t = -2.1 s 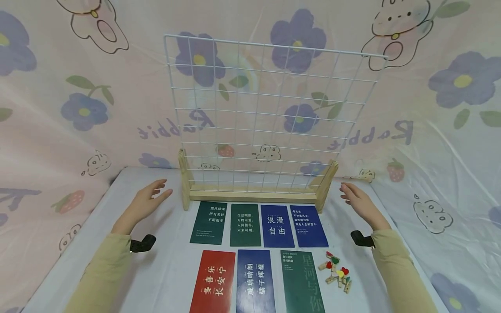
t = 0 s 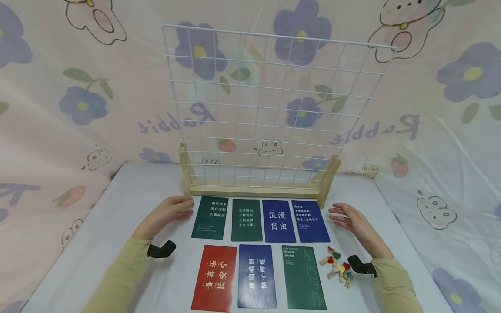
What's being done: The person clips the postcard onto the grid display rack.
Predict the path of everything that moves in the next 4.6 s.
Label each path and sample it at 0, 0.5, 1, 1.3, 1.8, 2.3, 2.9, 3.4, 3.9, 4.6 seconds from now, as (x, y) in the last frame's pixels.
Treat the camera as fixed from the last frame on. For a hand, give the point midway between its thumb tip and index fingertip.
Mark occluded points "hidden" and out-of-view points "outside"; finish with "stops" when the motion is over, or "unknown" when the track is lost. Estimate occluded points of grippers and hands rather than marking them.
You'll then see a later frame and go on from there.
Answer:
left hand: (194, 203) (196, 208) (200, 209) (201, 210) (202, 212) (200, 214) (198, 213) (197, 212) (196, 210) (199, 205)

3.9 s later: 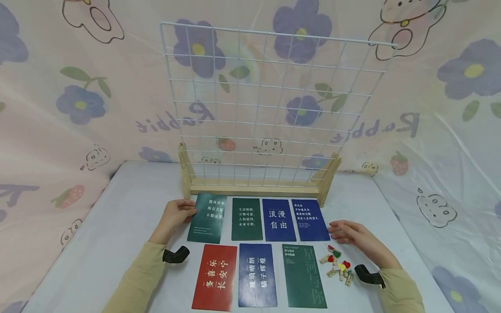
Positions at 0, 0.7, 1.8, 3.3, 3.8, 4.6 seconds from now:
dark green postcard with three lines of text: (207, 218) (210, 215) (209, 213) (209, 210) (209, 207) (210, 204)
wooden clip with red heart: (332, 250) (332, 250) (333, 248) (332, 245) (334, 241) (329, 221)
left hand: (196, 209) (199, 204) (197, 203) (197, 201) (197, 198) (197, 196)
right hand: (337, 225) (336, 239) (334, 247) (335, 247) (336, 243) (330, 221)

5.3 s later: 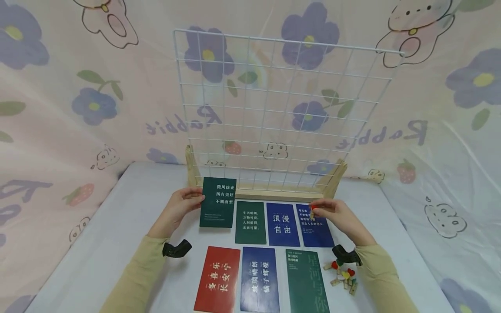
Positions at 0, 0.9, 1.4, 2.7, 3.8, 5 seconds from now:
dark green postcard with three lines of text: (218, 203) (220, 191) (222, 184) (220, 148) (215, 120) (215, 97)
wooden clip with red heart: (312, 212) (283, 193) (272, 187) (248, 137) (247, 109) (235, 77)
left hand: (204, 195) (205, 185) (207, 178) (205, 141) (198, 113) (198, 90)
right hand: (314, 209) (286, 193) (275, 184) (253, 134) (252, 104) (241, 70)

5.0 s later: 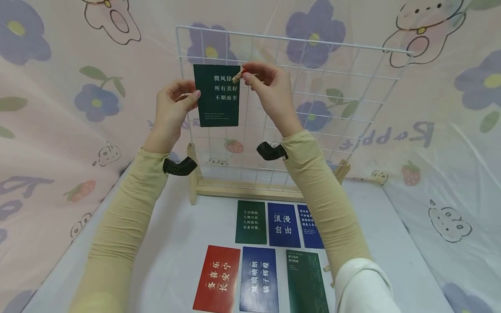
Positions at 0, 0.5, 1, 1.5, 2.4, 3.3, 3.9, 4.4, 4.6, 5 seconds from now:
wooden clip with red heart: (238, 76) (234, 68) (232, 61) (226, 58) (222, 54) (216, 58) (218, 51) (216, 54) stops
left hand: (200, 88) (201, 82) (201, 82) (200, 81) (198, 78) stops
right hand: (244, 69) (240, 59) (239, 53) (231, 49) (226, 42) (218, 47) (220, 41) (217, 43) stops

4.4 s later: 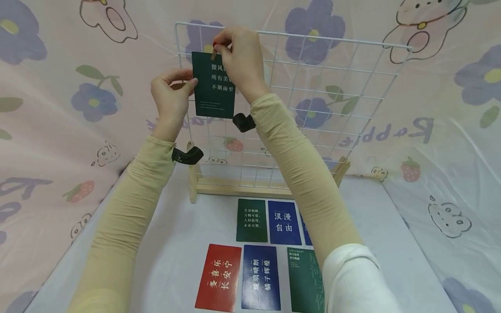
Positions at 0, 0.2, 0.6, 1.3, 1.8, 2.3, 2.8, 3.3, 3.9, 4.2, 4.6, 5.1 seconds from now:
left hand: (197, 73) (197, 73) (197, 73) (197, 74) (197, 73) (193, 80) (205, 100) (230, 132) (239, 165) (246, 172) (249, 185) (244, 193)
right hand: (216, 40) (215, 40) (213, 40) (217, 43) (227, 50) (245, 78) (262, 108) (279, 125) (298, 157) (310, 168) (321, 184) (332, 196)

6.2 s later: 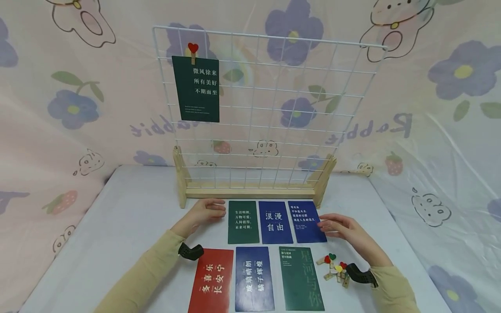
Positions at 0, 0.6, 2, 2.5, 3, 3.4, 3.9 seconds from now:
left hand: (226, 209) (229, 208) (232, 205) (232, 206) (229, 204) (227, 202) (226, 197)
right hand: (327, 220) (328, 237) (322, 253) (322, 257) stops

